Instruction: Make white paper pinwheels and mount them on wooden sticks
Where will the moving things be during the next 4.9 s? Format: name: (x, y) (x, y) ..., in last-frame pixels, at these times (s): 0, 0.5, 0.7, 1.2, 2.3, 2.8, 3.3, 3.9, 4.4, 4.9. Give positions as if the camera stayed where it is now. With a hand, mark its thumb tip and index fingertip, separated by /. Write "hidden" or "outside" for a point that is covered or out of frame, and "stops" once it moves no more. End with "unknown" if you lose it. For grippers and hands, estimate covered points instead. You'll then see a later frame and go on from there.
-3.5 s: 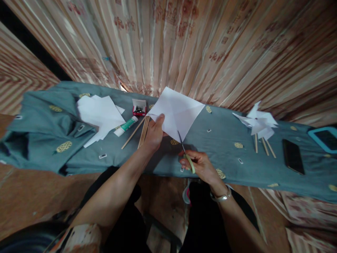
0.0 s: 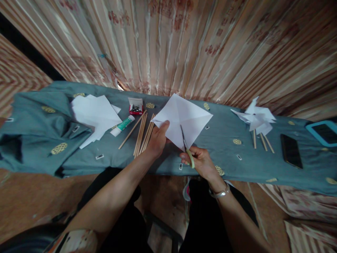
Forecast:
square white paper sheet: (180, 120) (180, 121) (174, 116) hidden (204, 117) (182, 119) (161, 106) stops
scissors with light green handles: (186, 148) (186, 148) (188, 152) (224, 138) (232, 128) (210, 125) (186, 143) (181, 144) stops
left hand: (170, 121)/(170, 123) (170, 120)/(170, 122) (163, 117)/(165, 115) unknown
right hand: (177, 156)/(187, 161) (177, 157)/(184, 161) (182, 160)/(181, 158) (219, 138)/(211, 139) (217, 125)/(219, 127) (197, 123)/(199, 126) (186, 147)/(176, 146) (179, 150)/(171, 150) (178, 150)/(171, 149) (174, 155)/(171, 152)

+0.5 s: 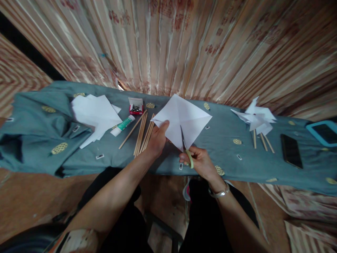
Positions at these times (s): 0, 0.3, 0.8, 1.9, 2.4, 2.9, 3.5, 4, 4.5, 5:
square white paper sheet: (180, 121) (174, 115) hidden (204, 117) (182, 119) (161, 106) stops
scissors with light green handles: (186, 148) (188, 152) (224, 138) (232, 128) (210, 125) (186, 142) (181, 144) (181, 144) (180, 145) (179, 145)
left hand: (170, 119)/(170, 121) (163, 116)/(165, 114) unknown
right hand: (177, 156)/(184, 161) (182, 160)/(181, 158) (219, 138)/(211, 139) (217, 125)/(219, 127) (197, 123)/(199, 125) (186, 147)/(176, 146) (179, 149)/(171, 150) (178, 149)/(171, 149) (174, 155)/(171, 152) (172, 155)/(171, 152)

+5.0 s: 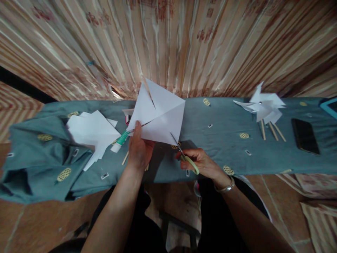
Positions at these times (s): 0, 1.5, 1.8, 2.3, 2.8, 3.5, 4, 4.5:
square white paper sheet: (158, 115) (168, 120) (167, 120) (169, 121) (171, 123) stops
left hand: (138, 120)/(145, 116) (147, 124)/(154, 119) (147, 123)/(153, 121) (148, 125)/(154, 120) (152, 125)/(154, 120) (154, 125)/(156, 121) (150, 125)/(156, 119) (154, 125)/(156, 119)
right hand: (177, 168)/(175, 161) (178, 165)/(177, 161) (178, 166)/(177, 160) (179, 165)/(179, 162) (179, 164)/(179, 159) (181, 165)/(180, 157) (180, 166)/(182, 161) (179, 165)/(175, 154)

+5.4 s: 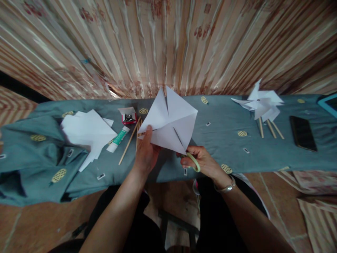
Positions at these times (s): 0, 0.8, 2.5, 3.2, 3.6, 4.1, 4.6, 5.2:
square white paper sheet: (170, 122) (171, 122) (187, 149) (181, 131) (169, 123) (163, 117) (167, 120) (170, 120)
scissors with light green handles: (186, 151) (186, 151) (217, 137) (211, 132) (201, 140) (189, 161) stops
left hand: (152, 124)/(155, 122) (154, 123)/(157, 123) (174, 135)/(173, 138) (182, 135)/(178, 128) (160, 125)/(159, 118) (153, 121)/(150, 113) (157, 124)/(157, 115) (159, 126)/(156, 114)
right hand: (179, 163)/(179, 160) (179, 163)/(181, 161) (206, 148)/(206, 141) (194, 139)/(199, 133) (189, 148)/(188, 142) (184, 171)/(181, 169) stops

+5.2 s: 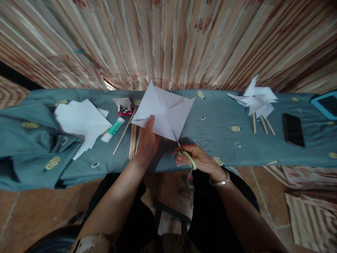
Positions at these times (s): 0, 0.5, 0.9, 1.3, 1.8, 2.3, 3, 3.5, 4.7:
square white paper sheet: (164, 112) (163, 112) (162, 111) (162, 111) (162, 110) (164, 112) (166, 113) (173, 117) (171, 117)

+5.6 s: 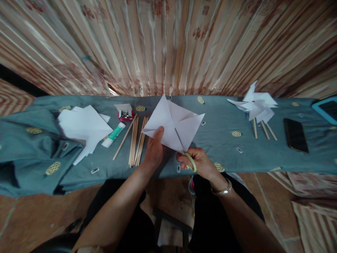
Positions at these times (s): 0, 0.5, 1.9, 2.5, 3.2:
square white paper sheet: (173, 124) (171, 124) (178, 138) (176, 137) (176, 140)
scissors with light green handles: (185, 152) (185, 155) (217, 135) stops
left hand: (161, 128)/(162, 121) (161, 127)/(162, 120) (187, 163)/(194, 173) (171, 155)/(175, 145) (164, 162)/(164, 148)
right hand: (175, 160)/(179, 162) (176, 162)/(179, 165) (214, 133)/(213, 131) (184, 144)/(178, 139) (191, 138)/(190, 135)

